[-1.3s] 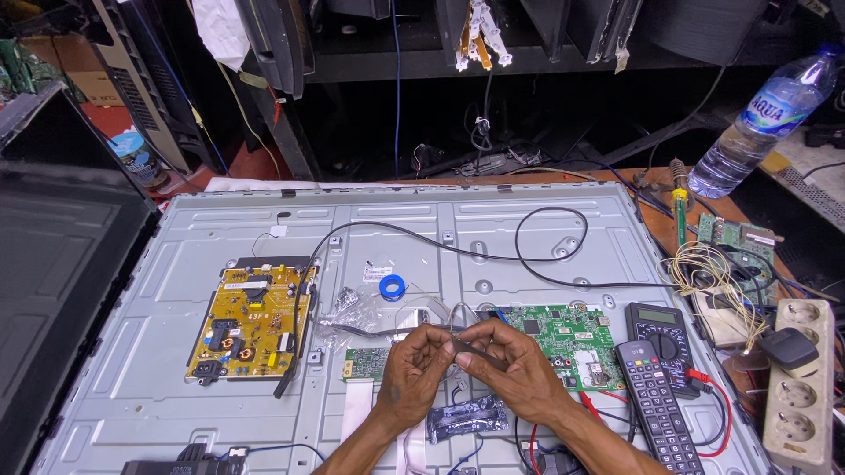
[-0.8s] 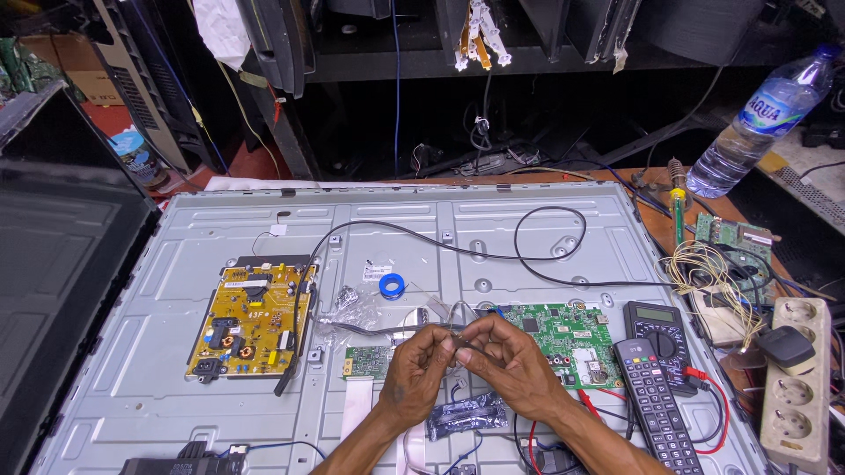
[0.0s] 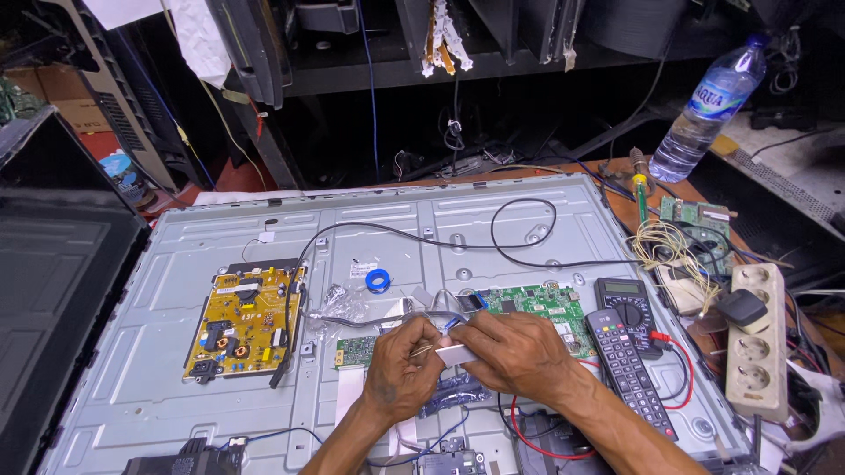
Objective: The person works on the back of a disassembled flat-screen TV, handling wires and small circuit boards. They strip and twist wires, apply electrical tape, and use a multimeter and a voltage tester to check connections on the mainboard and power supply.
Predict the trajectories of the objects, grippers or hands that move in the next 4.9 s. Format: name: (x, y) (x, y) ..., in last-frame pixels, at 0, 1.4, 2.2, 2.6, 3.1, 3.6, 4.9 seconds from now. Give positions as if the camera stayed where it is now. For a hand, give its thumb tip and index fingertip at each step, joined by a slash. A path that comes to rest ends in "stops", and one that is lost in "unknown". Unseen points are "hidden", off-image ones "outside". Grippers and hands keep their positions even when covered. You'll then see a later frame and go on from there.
metal cutter blade: (457, 355) (483, 364) (474, 353) (474, 355) (476, 356) (477, 356) (464, 371)
thin pale wire pair: (425, 350) (442, 358) (441, 348) (441, 345) (443, 345) (447, 345) (445, 358)
left hand: (443, 344)/(432, 354) (429, 348)/(436, 367) (438, 338)/(440, 347) (441, 339)/(443, 344) (444, 340)/(448, 344) (449, 341)/(452, 348) (463, 355)/(444, 385)
right hand: (470, 346)/(457, 336) (456, 370)/(450, 347) (457, 358)/(444, 332) (454, 357)/(444, 328) (456, 355)/(444, 330) (458, 356)/(453, 339) (462, 361)/(458, 341)

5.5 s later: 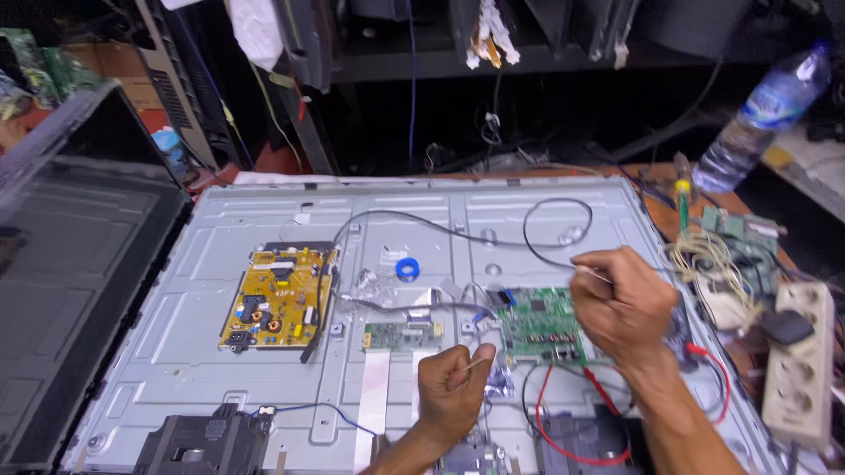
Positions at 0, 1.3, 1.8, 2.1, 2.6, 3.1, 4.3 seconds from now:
blue tape roll: (407, 269) (407, 269) (439, 254) (481, 290) (489, 317) (501, 343) (464, 304)
metal cutter blade: (594, 273) (421, 280) (448, 269) (484, 310) (491, 343) hidden (488, 342)
thin pale wire pair: (473, 364) (432, 390) (426, 401) stops
left hand: (487, 354)/(452, 390) (421, 366)/(425, 391) (333, 355)/(354, 373) (447, 326)/(435, 333) (462, 309)/(455, 303) (507, 390)/(489, 389) (485, 412)/(473, 379)
right hand: (602, 263)/(575, 266) (432, 286)/(414, 264) (445, 276)/(439, 257) (491, 319)/(481, 292) (487, 355)/(492, 322) (511, 384)/(502, 354) (499, 353)/(485, 323)

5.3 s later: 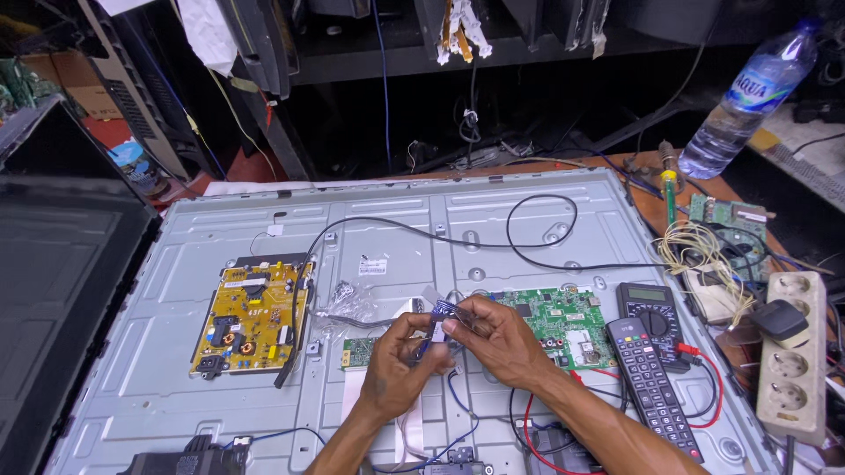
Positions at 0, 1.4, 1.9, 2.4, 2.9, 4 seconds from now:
metal cutter blade: (465, 321) (452, 349) (445, 330) (433, 322) (450, 319) hidden
silver antistatic pouch: (434, 331) (420, 346) (412, 336) (406, 339) (392, 357) (424, 380)
left hand: (444, 347)/(439, 325) (426, 346)/(443, 332) (426, 337)/(427, 332) (410, 342)/(413, 332) (408, 353)/(401, 347) (438, 363)/(436, 330)
right hand: (447, 324)/(449, 328) (445, 361)/(438, 340) (439, 342)/(426, 319) (431, 340)/(417, 315) (449, 334)/(435, 300) (461, 350)/(452, 340)

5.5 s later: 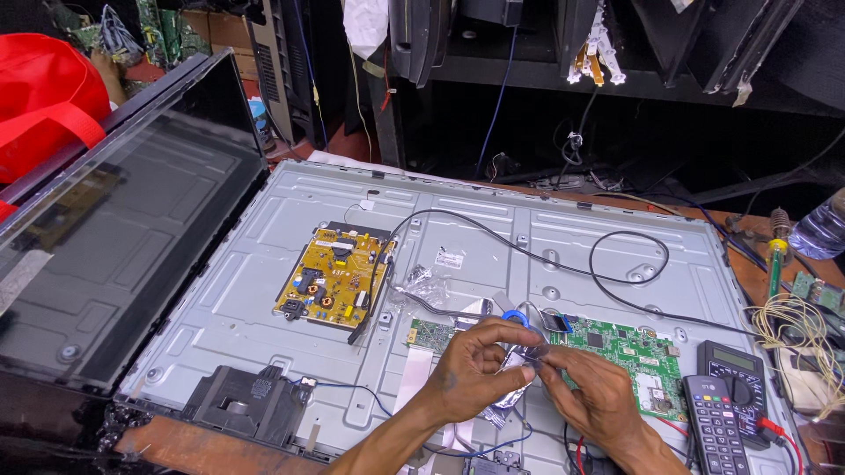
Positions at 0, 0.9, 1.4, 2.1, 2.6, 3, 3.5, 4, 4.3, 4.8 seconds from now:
metal cutter blade: (547, 359) (560, 337) (557, 330) (552, 320) (550, 318) (554, 320) (577, 307) (572, 310) (558, 316) (555, 318)
silver antistatic pouch: (512, 380) (518, 351) (509, 323) (506, 305) (507, 312) (503, 327) (501, 253) (493, 257) stops
small blue circuit module: hidden hidden hidden hidden hidden (531, 338) (548, 317) (541, 320) (532, 325) (519, 317)
left hand: (529, 372)/(536, 344) (531, 364)/(524, 302) (509, 328)/(514, 287) (498, 320)/(493, 293) (497, 301)/(511, 294) (496, 309)/(505, 293) (493, 246)/(504, 240) (504, 285)/(516, 260) (521, 335)/(526, 311) (509, 322)/(502, 318)
right hand: (542, 368)/(543, 358) (555, 344)/(551, 339) (515, 332)/(513, 311) (532, 320)/(539, 297) (553, 301)/(520, 316) (534, 323)/(526, 331) (551, 304)/(547, 304) (545, 308)/(544, 312) (536, 315)/(536, 323) (532, 321)/(523, 320)

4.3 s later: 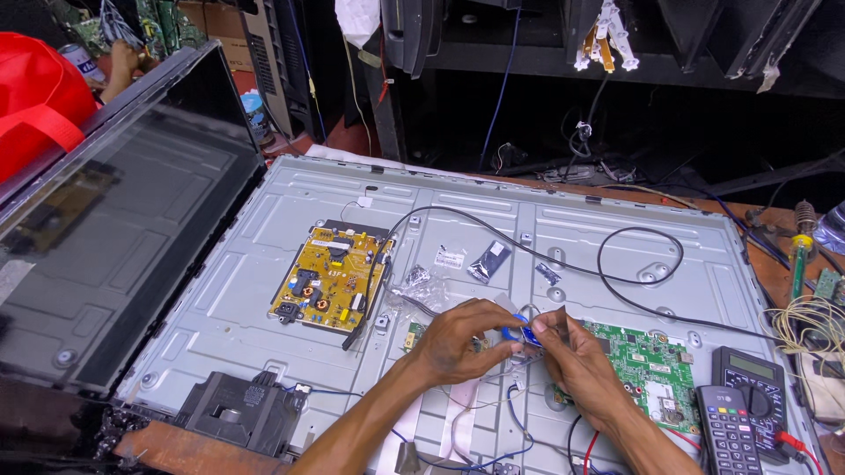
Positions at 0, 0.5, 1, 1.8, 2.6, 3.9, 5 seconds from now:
small blue circuit module: (531, 335) (517, 326) stops
left hand: (517, 348)/(524, 322) (507, 332)/(500, 327) (495, 322)/(499, 332) (518, 352)/(510, 357) (507, 346)/(501, 320) (503, 340)/(501, 316) (502, 338)/(502, 313)
right hand: (536, 323)/(536, 331) (531, 330)/(522, 328) (533, 332)/(517, 319) (521, 347)/(523, 331) (530, 340)/(525, 314) (531, 341)/(527, 319) (526, 345)/(522, 322)

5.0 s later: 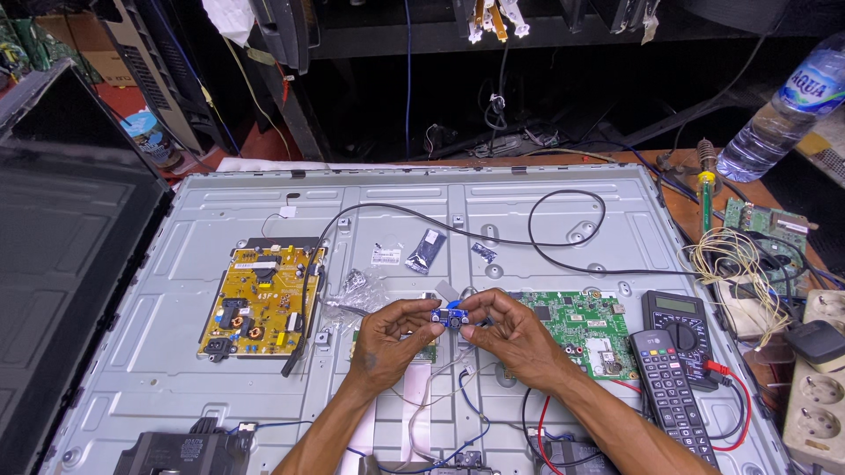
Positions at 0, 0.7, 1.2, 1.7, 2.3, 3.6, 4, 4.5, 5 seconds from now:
small blue circuit module: (450, 318) (449, 318) (450, 316) (450, 319) (451, 319) (446, 322) (418, 330) (447, 371) hidden
left hand: (440, 330)/(438, 304) (440, 329)/(437, 304) (436, 329)/(438, 310) (435, 325)/(438, 318) (438, 331)/(437, 306) (437, 326)/(444, 314) (412, 323)/(418, 310) (447, 366)/(452, 361) (485, 381)/(484, 376)
right hand: (464, 332)/(459, 309) (464, 334)/(459, 311) (468, 323)/(461, 313) (469, 315)/(467, 329) (470, 320)/(462, 304) (455, 345)/(452, 330) (466, 335)/(459, 323) (481, 307)/(477, 296) (488, 302)/(484, 292)

